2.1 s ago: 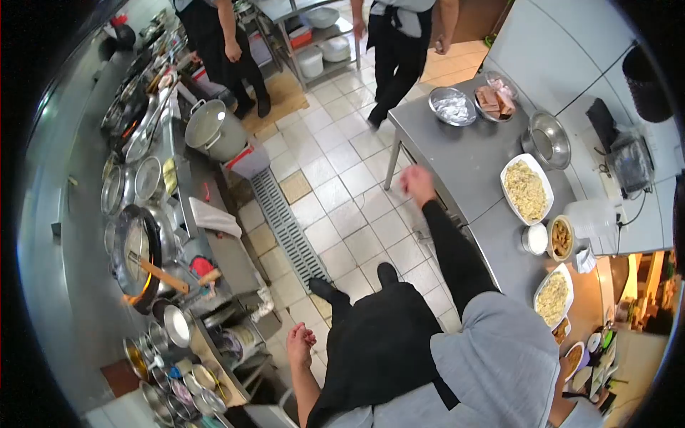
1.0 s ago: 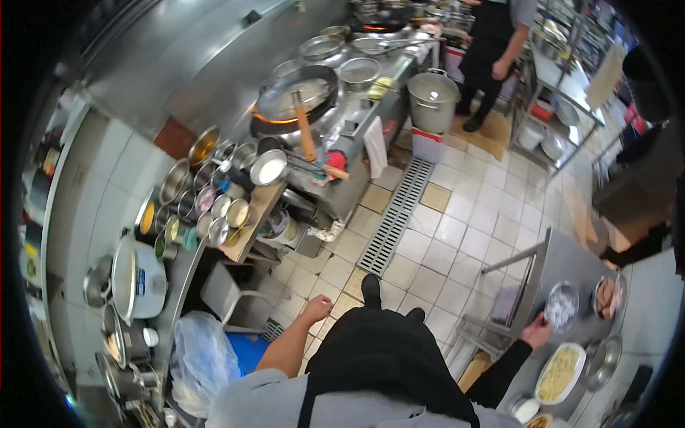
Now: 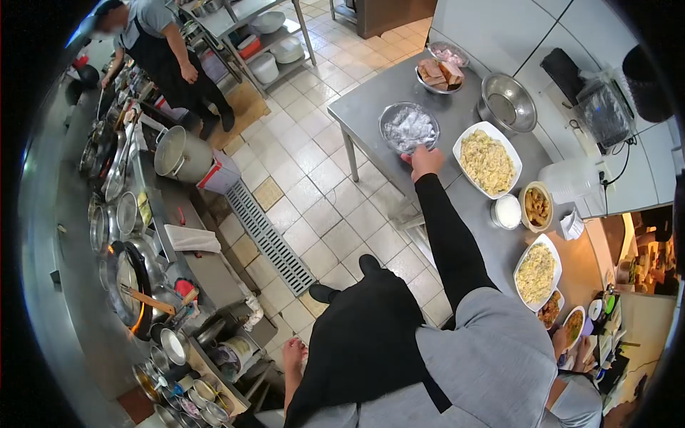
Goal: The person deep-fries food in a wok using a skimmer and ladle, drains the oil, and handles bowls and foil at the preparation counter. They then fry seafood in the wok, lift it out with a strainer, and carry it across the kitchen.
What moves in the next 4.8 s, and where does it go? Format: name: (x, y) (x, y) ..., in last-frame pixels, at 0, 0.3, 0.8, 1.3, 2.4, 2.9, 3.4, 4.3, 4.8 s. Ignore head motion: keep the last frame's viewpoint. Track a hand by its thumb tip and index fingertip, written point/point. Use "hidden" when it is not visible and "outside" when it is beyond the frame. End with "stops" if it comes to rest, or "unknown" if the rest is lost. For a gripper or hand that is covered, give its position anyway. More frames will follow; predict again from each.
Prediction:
shallow steel bowl for floured seafood: (409, 128) (411, 125) (416, 117) (412, 127) (429, 109) (429, 109) hidden hidden hidden
wooden-handled mesh skimmer: (127, 289) (127, 289) (127, 289) (127, 289) (127, 289) (127, 289) (127, 289) (112, 306) (114, 308)
wire-handled fine mesh strainer: (127, 213) (127, 213) (127, 213) (127, 213) (127, 213) (127, 213) (127, 213) (97, 235) (122, 266)
left hand: (298, 340)/(299, 340) (300, 346)/(302, 349) (299, 343)/(301, 345) (300, 344)/(302, 344) (285, 357)/(289, 357) (281, 357)/(282, 357) (165, 311)/(164, 315) (138, 304)/(144, 310) (137, 288)/(139, 289)
right hand: (421, 144)/(420, 143) (422, 140)/(422, 139) (426, 139)/(426, 140) (421, 142)/(420, 143) (359, 261)/(361, 255) (224, 230)/(227, 219) (170, 213)/(176, 217) (116, 224)/(120, 225) (126, 257)/(126, 253)

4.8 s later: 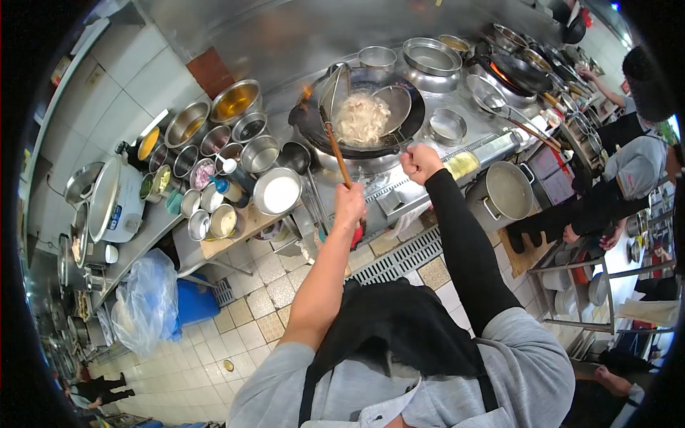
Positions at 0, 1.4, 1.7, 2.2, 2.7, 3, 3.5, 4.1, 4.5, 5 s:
wooden-handled mesh skimmer: (333, 98) (360, 94) (356, 90) (370, 89) (336, 82) (331, 91) (333, 93) (329, 80) (316, 84) (332, 97)
wire-handled fine mesh strainer: (390, 109) (408, 100) (411, 97) (409, 97) (454, 74) (437, 81) (392, 100) (367, 84) (392, 81) (383, 103)
left hand: (360, 186)/(358, 192) (380, 183)/(374, 184) (382, 182)/(376, 180) (395, 183)/(389, 181) (369, 183)/(361, 180) (359, 178)/(353, 180) (360, 173)/(359, 178) (339, 166)/(334, 169) (321, 170)/(315, 170) (348, 173)/(344, 176)
right hand: (406, 158)/(411, 161) (436, 154)/(437, 154) (445, 153)/(444, 155) (453, 152)/(454, 152) (474, 130)/(471, 132) (459, 133)/(458, 135) (414, 147)/(413, 149) (407, 142)/(405, 147) (419, 142)/(418, 141) (404, 153)/(406, 155)

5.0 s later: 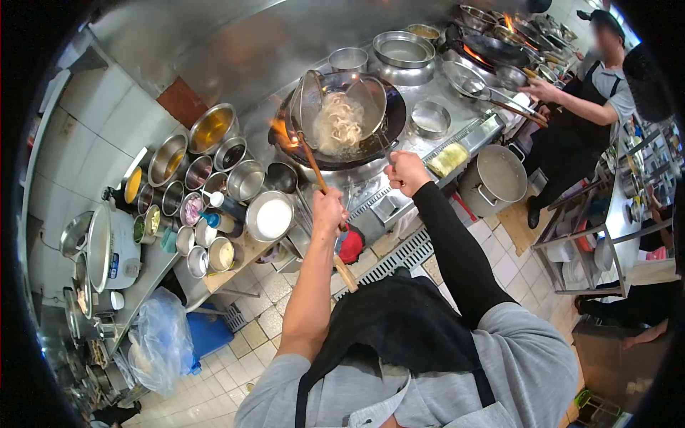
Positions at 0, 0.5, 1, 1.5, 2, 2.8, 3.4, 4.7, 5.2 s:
wooden-handled mesh skimmer: (308, 111) (303, 158) (317, 98) (342, 113) (343, 113) (313, 94) (299, 88) (319, 94) (205, 90)
wire-handled fine mesh strainer: (362, 107) (390, 103) (364, 94) (378, 109) (367, 117) (380, 95) (332, 118) (439, 110) (434, 109)
left hand: (338, 191)/(334, 195) (327, 182)/(320, 184) (315, 172)/(307, 175) (309, 193)/(299, 196) (361, 174)/(365, 175) (323, 176)/(332, 168) (307, 177)/(318, 168) (341, 179)/(350, 172) (205, 177)/(214, 163)
right hand: (391, 160)/(394, 163) (401, 122)/(401, 128) (416, 130)/(416, 133) (439, 148)/(439, 152) (393, 168)/(388, 173) (411, 156)/(412, 159) (384, 158)/(387, 162) (458, 157)/(457, 161) (407, 199)/(410, 207)

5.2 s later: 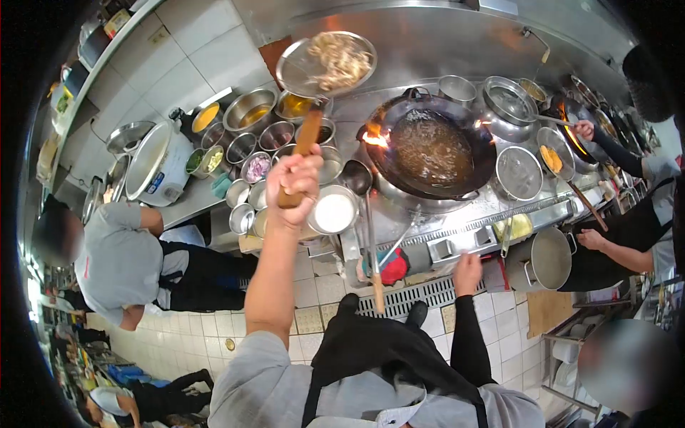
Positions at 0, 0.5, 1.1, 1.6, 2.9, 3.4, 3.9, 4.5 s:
shallow steel bowl for floured seafood: hidden hidden hidden outside outside (501, 375) (446, 254) (443, 239)
wooden-handled mesh skimmer: (325, 67) (233, 100) (237, 108) (247, 116) stops
metal tongs: (400, 240) (370, 227) (400, 225) (426, 291) outside (527, 372) (485, 178) (470, 159)
left hand: (297, 158)/(313, 149) (230, 136)/(233, 133) (223, 146)/(231, 151) (293, 288)/(294, 282) outside (481, 333)/(473, 335) (426, 252)/(421, 258) (417, 239)/(414, 246)
right hand: (465, 252)/(463, 259) (383, 252)/(393, 258) (388, 254)/(395, 260) (414, 322)/(418, 324) outside (523, 407)/(537, 398) (510, 200)/(515, 194) (497, 171)/(501, 167)

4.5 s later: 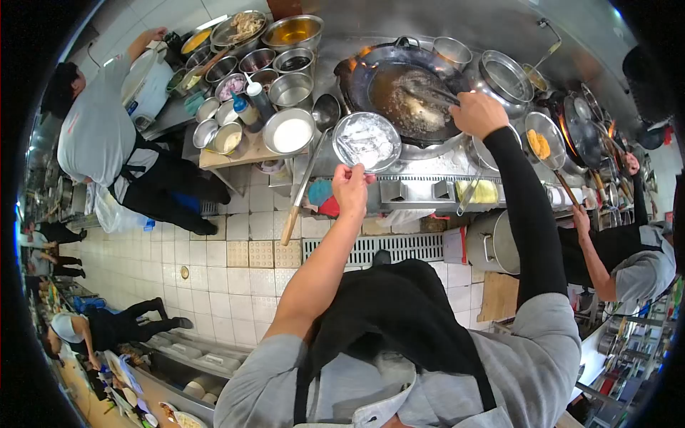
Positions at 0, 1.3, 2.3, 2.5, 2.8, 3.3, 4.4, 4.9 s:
shallow steel bowl for floured seafood: (366, 142) (342, 137) (330, 161) (338, 159) (344, 159) (337, 158) (337, 156) (319, 167)
metal tongs: (433, 95) (418, 97) (438, 93) (410, 126) (389, 146) (411, 95) (391, 118) (435, 88)
left hand: (362, 164)/(357, 171) (353, 156)/(348, 162) (345, 169)/(340, 176) (351, 165)/(346, 173) (356, 164)/(351, 171) (349, 165)/(344, 171) (351, 165)/(348, 170) (339, 172)/(335, 178)
right hand: (460, 111)/(467, 110) (448, 111)/(455, 104) (464, 107)/(470, 97) (444, 132)/(444, 114) (438, 151)/(435, 133) (445, 101)/(448, 96) (433, 127)/(439, 117) (454, 100)/(465, 96)

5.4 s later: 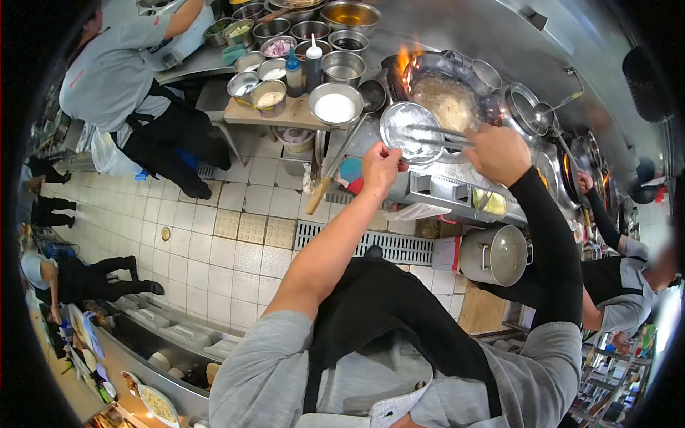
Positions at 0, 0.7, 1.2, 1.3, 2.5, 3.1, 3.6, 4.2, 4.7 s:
shallow steel bowl for floured seafood: (411, 133) (416, 131) (395, 131) (380, 128) (400, 303) outside hidden hidden hidden
wire-handled fine mesh strainer: (542, 173) (542, 173) (542, 173) (542, 173) (542, 173) (542, 173) (542, 173) (548, 192) (569, 145)
metal tongs: (437, 136) (449, 127) (455, 109) (458, 102) hidden hidden (386, 167) stops
left hand: (400, 150)/(394, 155) (405, 148)/(398, 152) (385, 151)/(381, 156) (368, 151)/(365, 156) (365, 299)/(358, 296) outside (349, 305)/(351, 299) (280, 321)/(278, 328) (320, 314)/(315, 309)
right hand: (473, 152)/(479, 141) (488, 142)/(491, 132) (479, 120)/(482, 122) (474, 114)/(478, 116) (356, 359)/(360, 359) outside (441, 343)/(439, 339) (496, 197)/(490, 196) (521, 193)/(523, 187)

